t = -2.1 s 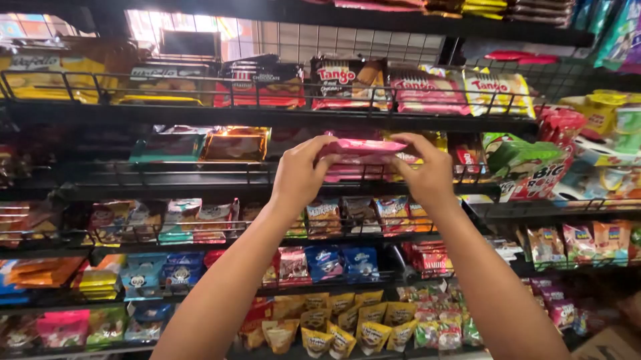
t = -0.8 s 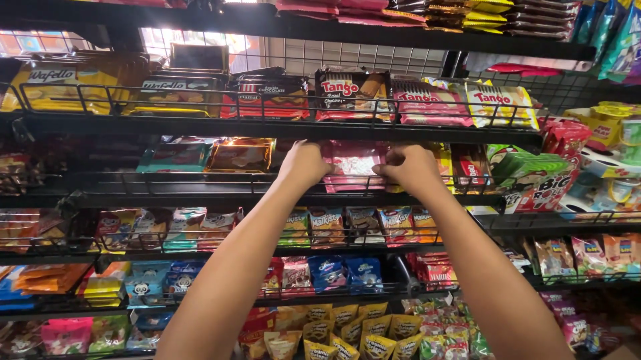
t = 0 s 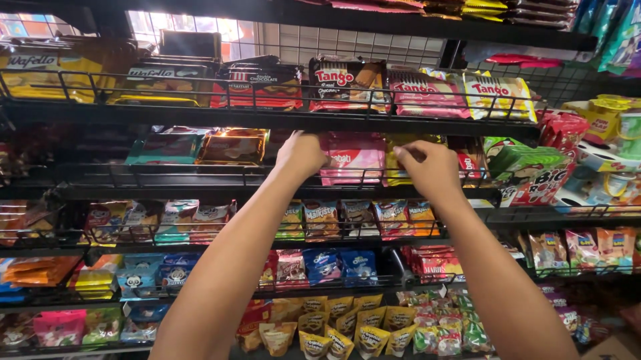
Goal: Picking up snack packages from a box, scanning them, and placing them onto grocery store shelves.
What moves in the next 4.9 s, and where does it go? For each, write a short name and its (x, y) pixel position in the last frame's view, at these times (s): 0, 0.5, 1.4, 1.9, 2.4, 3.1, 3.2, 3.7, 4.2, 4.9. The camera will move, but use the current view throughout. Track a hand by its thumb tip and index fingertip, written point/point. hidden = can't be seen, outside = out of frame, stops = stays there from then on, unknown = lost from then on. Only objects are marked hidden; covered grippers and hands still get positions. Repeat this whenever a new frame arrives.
pink Nabati wafer pack: hidden hidden outside outside outside outside (303, 358) (306, 358) outside (315, 356)
maroon checked cloth: hidden outside outside outside outside outside outside (346, 356) (345, 337) (325, 334)
left hand: (337, 165)/(323, 140) (320, 166)/(312, 146) outside outside outside outside/(282, 347) (288, 352)/(296, 340) (305, 354)/(308, 343) (308, 340)/(309, 348) (304, 328)/(331, 333)
right hand: (396, 150)/(403, 150) (415, 188)/(416, 190) outside outside outside (296, 342)/(287, 346) (322, 330)/(313, 329) (354, 350)/(362, 343) (355, 336)/(356, 333) (322, 351)/(323, 319)

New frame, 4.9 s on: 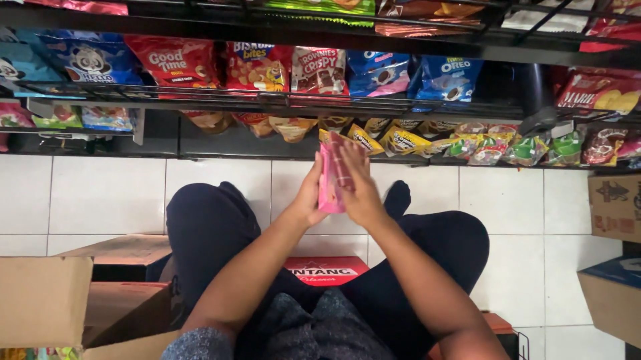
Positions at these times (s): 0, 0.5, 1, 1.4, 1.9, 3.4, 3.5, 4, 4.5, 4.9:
pink Nabati wafer pack: (329, 180) (303, 159) (344, 181) (324, 159) (349, 181) (334, 159) (333, 160) (334, 144) stops
maroon checked cloth: (344, 163) (346, 175) (359, 155) (342, 177) (249, 186) (222, 209) stops
black barcode scanner: (536, 100) (536, 100) (536, 100) (536, 100) (536, 100) (446, 184) (406, 188) (375, 184) stops
left hand: (316, 153)/(349, 152) (282, 137)/(306, 137) (331, 161)/(344, 158) (315, 152)/(328, 154) (342, 173)/(343, 179) (326, 148)/(332, 144) (328, 150)/(332, 144) (338, 155)/(309, 125) (344, 176)/(332, 128) (336, 175)/(334, 129)
right hand: (338, 179)/(342, 146) (369, 165)/(364, 163) (364, 165)/(359, 145) (353, 196)/(337, 182) (270, 215)/(259, 184) (427, 180)/(437, 166) (412, 193)/(412, 172) (384, 198)/(383, 180) (385, 200)/(383, 183) (384, 202)/(384, 187)

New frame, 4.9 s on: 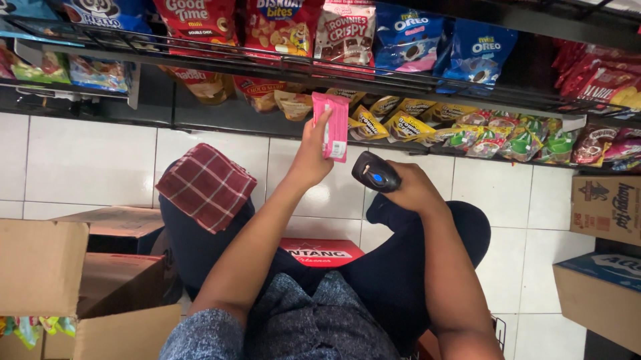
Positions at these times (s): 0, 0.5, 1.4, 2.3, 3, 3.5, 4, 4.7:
pink Nabati wafer pack: (332, 127) (335, 126) (347, 131) (348, 155) (350, 154) (634, 106) hidden hidden
black barcode scanner: (376, 173) (373, 167) (572, 78) (559, 99) stops
left hand: (329, 158)/(330, 109) (341, 157)/(335, 109) (345, 146)/(345, 114) (338, 135)/(342, 145) (336, 165)/(340, 147) (513, 121)/outside unknown
right hand: (378, 188)/(379, 173) (380, 189)/(381, 161) (553, 80)/(593, 69) (351, 170)/(355, 149) (359, 167)/(360, 153) outside unknown

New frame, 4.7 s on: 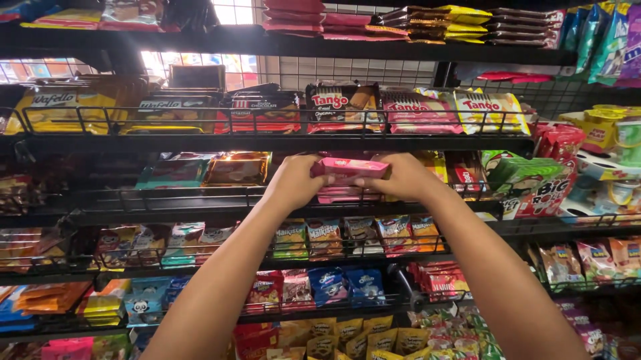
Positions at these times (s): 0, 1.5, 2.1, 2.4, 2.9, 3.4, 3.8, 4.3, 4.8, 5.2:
left hand: (333, 180)/(322, 168) (337, 186)/(314, 180) (336, 183)/(313, 181) (337, 183)/(314, 181) (335, 184)/(319, 167) (327, 185)/(313, 170) (326, 185)/(315, 173) (324, 190)/(312, 171) (329, 191)/(312, 172) (328, 194)/(312, 175)
right hand: (359, 186)/(362, 170) (372, 184)/(386, 163) (371, 185)/(389, 160) (371, 185)/(386, 162) (370, 180)/(390, 165) (370, 180)/(387, 175) (371, 180)/(386, 174) (370, 186)/(386, 175) (369, 188)/(379, 162) (369, 188)/(373, 166)

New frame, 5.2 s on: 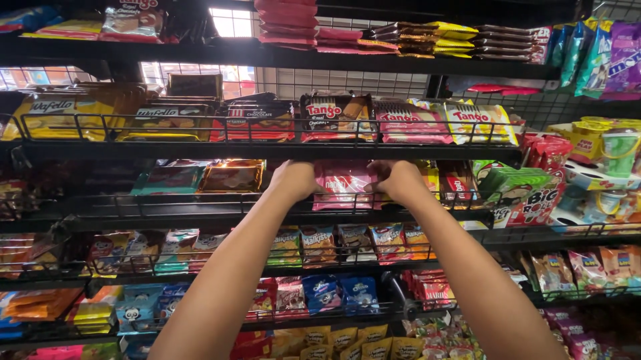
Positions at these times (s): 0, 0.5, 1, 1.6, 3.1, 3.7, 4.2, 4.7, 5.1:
left hand: (326, 196)/(310, 178) (326, 197)/(313, 181) (333, 180)/(321, 170) (325, 180)/(308, 170) outside outside outside outside outside
right hand: (366, 191)/(370, 169) (368, 193)/(373, 171) (402, 182)/(409, 174) (396, 183)/(407, 179) outside unknown

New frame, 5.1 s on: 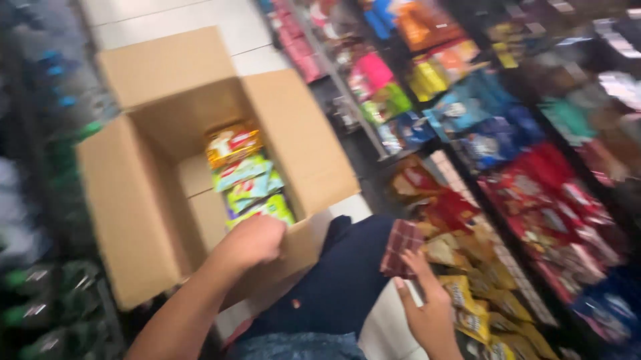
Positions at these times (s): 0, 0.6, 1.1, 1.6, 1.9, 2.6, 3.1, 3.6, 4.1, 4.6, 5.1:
maroon checked cloth: (403, 248) (403, 248) (403, 248) (403, 248) (403, 248) (403, 248) (420, 250) (524, 312) (534, 356) (532, 315) (504, 320)
open cardboard box: (215, 175) (213, 171) (226, 193) (236, 194) (235, 188) stops
green Nabati wafer pack: (262, 213) (262, 213) (262, 213) (262, 213) (272, 238) (258, 221) (336, 252) (493, 320) (508, 313) (493, 318) (493, 306)
left hand: (277, 256)/(273, 243) (273, 254)/(268, 241) (281, 263)/(277, 257) (272, 200)/(264, 190) (269, 239)/(269, 228) (258, 221)/(258, 211) (311, 247)/(321, 229) (485, 310)/(488, 295) (502, 318)/(513, 313) (510, 291)/(509, 314) (491, 292)/(486, 309)
right hand: (399, 278)/(408, 254) (367, 278)/(373, 254) (301, 267)/(304, 227) (289, 276)/(301, 229) (286, 275)/(298, 231) (348, 263)/(368, 227) (399, 254)/(438, 239) (532, 339)/(522, 344) outside/(535, 354) (509, 334)/(534, 312) (491, 344)/(493, 318)

